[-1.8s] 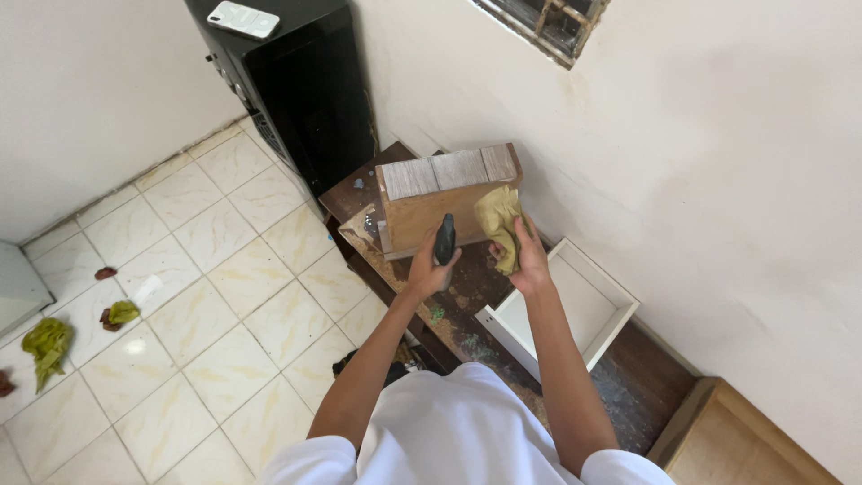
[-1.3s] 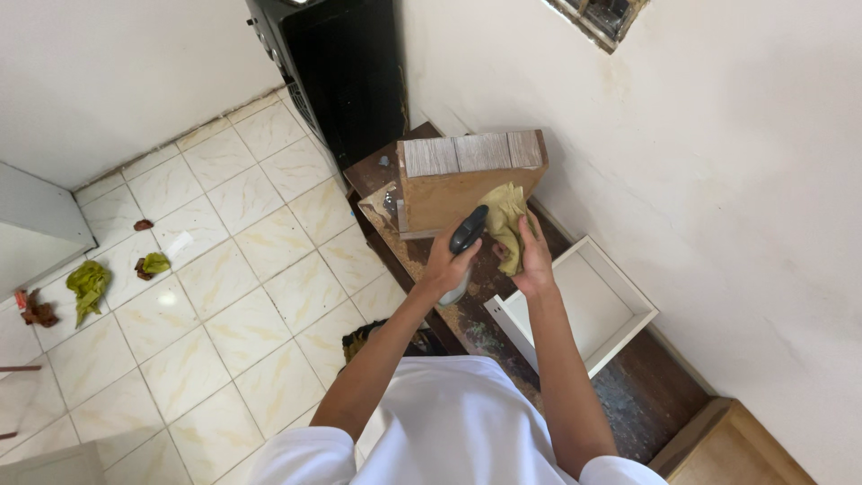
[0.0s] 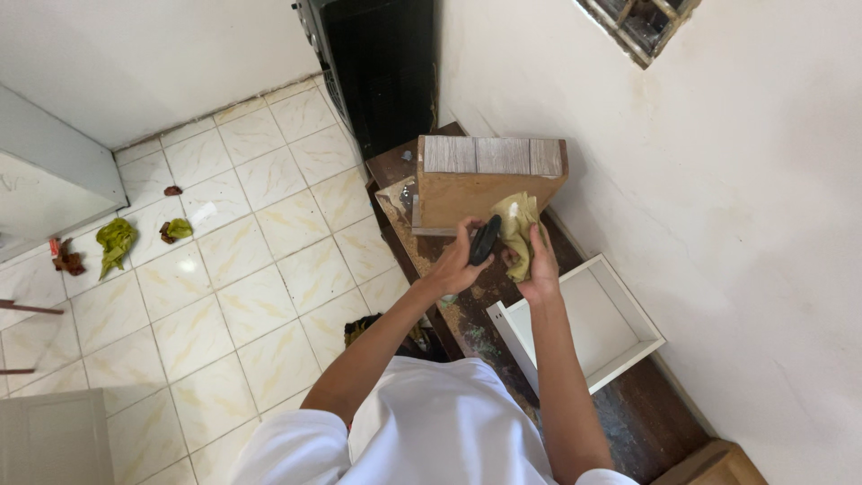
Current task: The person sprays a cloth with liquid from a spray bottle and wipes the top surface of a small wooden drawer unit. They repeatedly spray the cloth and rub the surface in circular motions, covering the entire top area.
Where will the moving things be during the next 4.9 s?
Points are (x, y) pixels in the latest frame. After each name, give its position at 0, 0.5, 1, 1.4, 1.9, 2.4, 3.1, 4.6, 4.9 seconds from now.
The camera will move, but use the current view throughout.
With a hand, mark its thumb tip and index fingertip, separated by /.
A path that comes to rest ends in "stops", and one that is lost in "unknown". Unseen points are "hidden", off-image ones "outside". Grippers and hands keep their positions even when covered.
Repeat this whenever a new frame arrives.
spray bottle with black nozzle: (475, 255) (471, 254) (455, 264) stops
yellow-green cloth: (517, 229) (527, 233) (548, 215) (513, 148) (497, 155) (504, 154) (472, 138) (422, 140) (440, 153)
wooden drawer with grey grain sides: (488, 181) (488, 181) (488, 181) (453, 185) (455, 185) (459, 181) (463, 181) (471, 186) (471, 188)
left hand: (495, 255)/(477, 219) (498, 258)/(465, 200) (451, 255)/(430, 199) (427, 190)/(384, 131) (426, 186)/(388, 135) (427, 186)/(390, 135) (424, 184)/(389, 133) (421, 190)/(403, 142) (419, 192)/(401, 142)
right hand: (535, 225)/(526, 217) (553, 228)/(532, 225) (572, 208)/(556, 204) (510, 161)/(514, 144) (490, 174)/(488, 161) (503, 185)/(494, 163) (469, 159)/(456, 141) (431, 164)/(411, 148) (453, 176)/(431, 160)

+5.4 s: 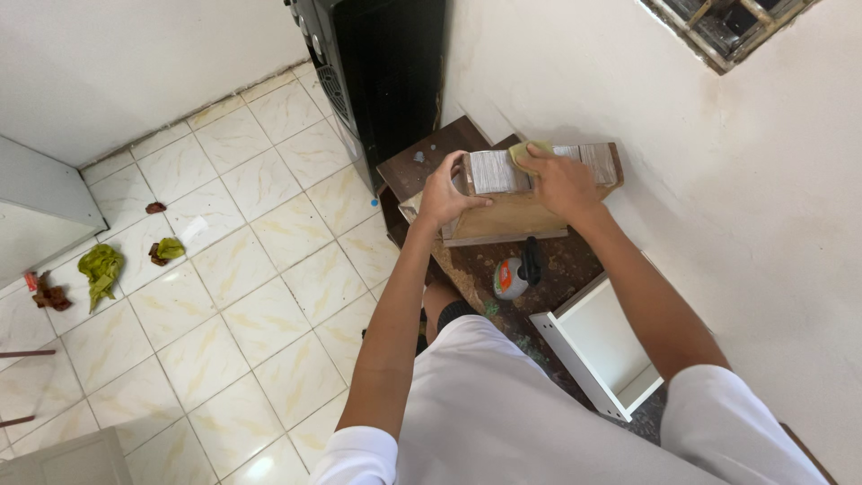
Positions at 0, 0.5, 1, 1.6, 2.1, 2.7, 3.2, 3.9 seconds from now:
yellow-green cloth: (529, 154) (532, 156) (566, 160) (580, 154) (602, 143) (581, 145) (583, 145) (596, 169)
wooden drawer with grey grain sides: (532, 193) (532, 196) (533, 194) (530, 191) (539, 184) (546, 184) stops
left hand: (492, 206)/(465, 151) (496, 207)/(467, 150) (495, 209)/(469, 152) (511, 211)/(464, 142) (526, 197)/(472, 146) stops
right hand: (537, 176)/(511, 159) (539, 178)/(515, 162) (572, 180)/(546, 162) (582, 173)/(560, 156) (596, 166)/(578, 144) (582, 173)/(565, 156) (585, 169)/(567, 150) (614, 200)/(587, 182)

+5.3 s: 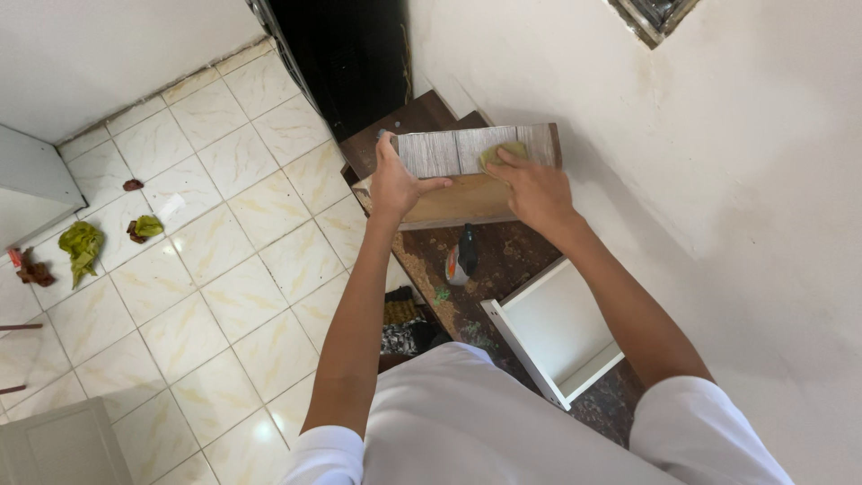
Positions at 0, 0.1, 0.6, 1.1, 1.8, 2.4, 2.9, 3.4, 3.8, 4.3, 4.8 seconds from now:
yellow-green cloth: (501, 156) (520, 159) (507, 161) (484, 162) (481, 131) (448, 138) (425, 136) (431, 133) (436, 136) (440, 134) (462, 142)
wooden drawer with grey grain sides: (474, 175) (473, 177) (474, 174) (471, 175) (464, 175) (457, 181) stops
left hand: (451, 184)/(385, 132) (451, 186)/(386, 133) (450, 185)/(383, 133) (449, 185)/(383, 132) (445, 185)/(380, 130) (424, 192)/(389, 129) stops
right hand: (521, 189)/(494, 169) (537, 192)/(511, 169) (521, 191)/(493, 171) (503, 191)/(473, 173) (484, 156)/(461, 136) (453, 164)/(430, 145) (432, 164)/(410, 146) (438, 161)/(417, 141) (443, 161)/(420, 144) (449, 160)/(423, 139) (474, 168)/(447, 147)

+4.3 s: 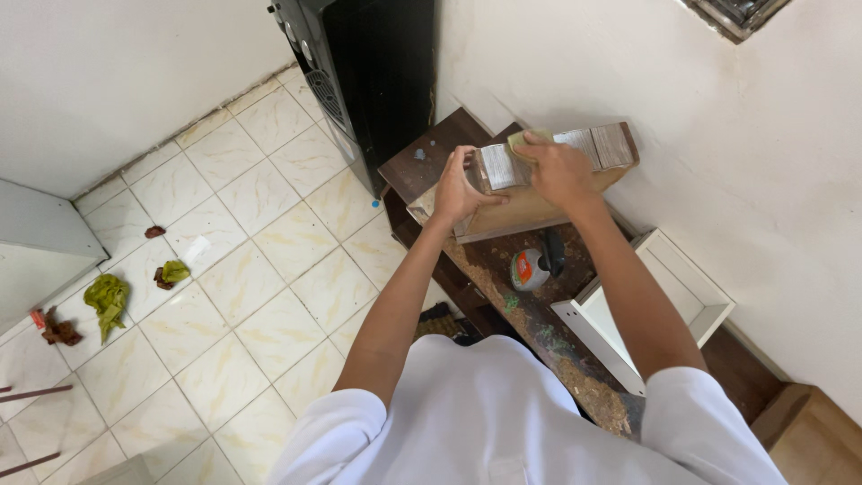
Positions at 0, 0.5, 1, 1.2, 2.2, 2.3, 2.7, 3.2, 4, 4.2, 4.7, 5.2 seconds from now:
yellow-green cloth: (528, 141) (547, 148) (549, 169) (534, 139) (579, 139) (559, 135) (578, 142) (613, 135) (578, 151) (611, 147) (594, 162) (575, 171)
left hand: (513, 202)/(479, 150) (509, 202)/(476, 151) (513, 204)/(477, 147) (508, 204)/(474, 147) (506, 206)/(473, 153) (505, 205)/(472, 152) (528, 203)/(477, 136) (536, 195)/(470, 131) stops
right hand: (537, 166)/(511, 148) (560, 172)/(532, 154) (564, 190)/(538, 175) (541, 166)/(518, 150) (583, 159)/(564, 139) (562, 162)/(541, 139) (581, 160)/(566, 148) (613, 160)/(600, 137) (590, 182)/(568, 163) (622, 178)/(595, 158) (617, 194)/(588, 177) (592, 201)/(564, 183)

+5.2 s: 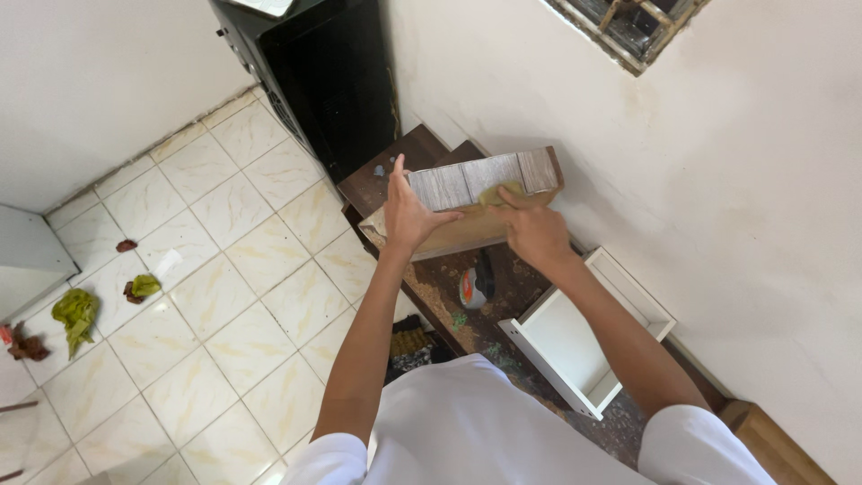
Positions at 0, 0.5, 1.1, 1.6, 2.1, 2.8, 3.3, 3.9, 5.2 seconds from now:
yellow-green cloth: (500, 194) (480, 166) (451, 161) (430, 170) (439, 170) (462, 192) (449, 187) (465, 167) (573, 203)
wooden drawer with grey grain sides: (480, 201) (482, 200) (475, 198) (472, 200) (477, 198) (476, 199) (477, 196) (476, 199) (459, 183)
left hand: (462, 217)/(398, 155) (447, 223)/(407, 169) (445, 223)/(410, 173) (443, 226)/(411, 177) (445, 224)/(410, 176) (446, 225)/(408, 175) (446, 224)/(411, 176) (447, 226)/(412, 175) (467, 197)/(473, 138)
right hand: (516, 223)/(489, 206) (483, 191)/(464, 172) (463, 187)/(437, 172) (447, 195)/(424, 183) (453, 198)/(431, 182) (479, 218)/(453, 203) (459, 215)/(439, 198) (472, 194)/(450, 176) (561, 208)/(568, 182)

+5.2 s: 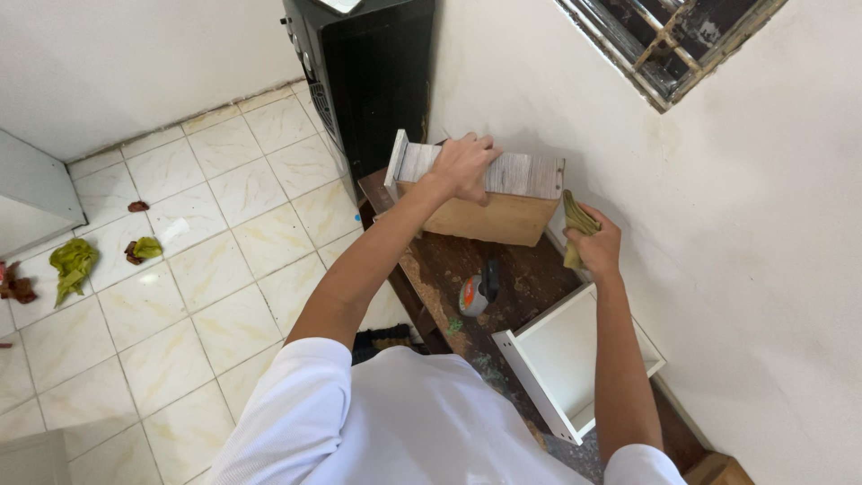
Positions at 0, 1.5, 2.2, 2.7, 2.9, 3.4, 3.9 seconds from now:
spray bottle with black nozzle: (477, 291) (494, 285) (469, 259) (477, 254) stops
yellow-green cloth: (578, 226) (546, 245) (541, 239) (530, 224) (531, 224) (529, 224) (538, 241)
wooden drawer with grey grain sides: (474, 190) (515, 198) stops
left hand: (480, 204)/(493, 152) (516, 309)/(502, 246) (492, 238)/(490, 218) (504, 234)/(503, 218) (506, 234)/(503, 211) (503, 235)/(498, 206) (495, 260)/(485, 221)
right hand: (567, 229)/(576, 206) (546, 244)/(553, 230) (549, 242)/(547, 221) (535, 231)/(534, 205) (537, 227)/(535, 203) (551, 213)/(530, 210) (561, 233)/(543, 228)

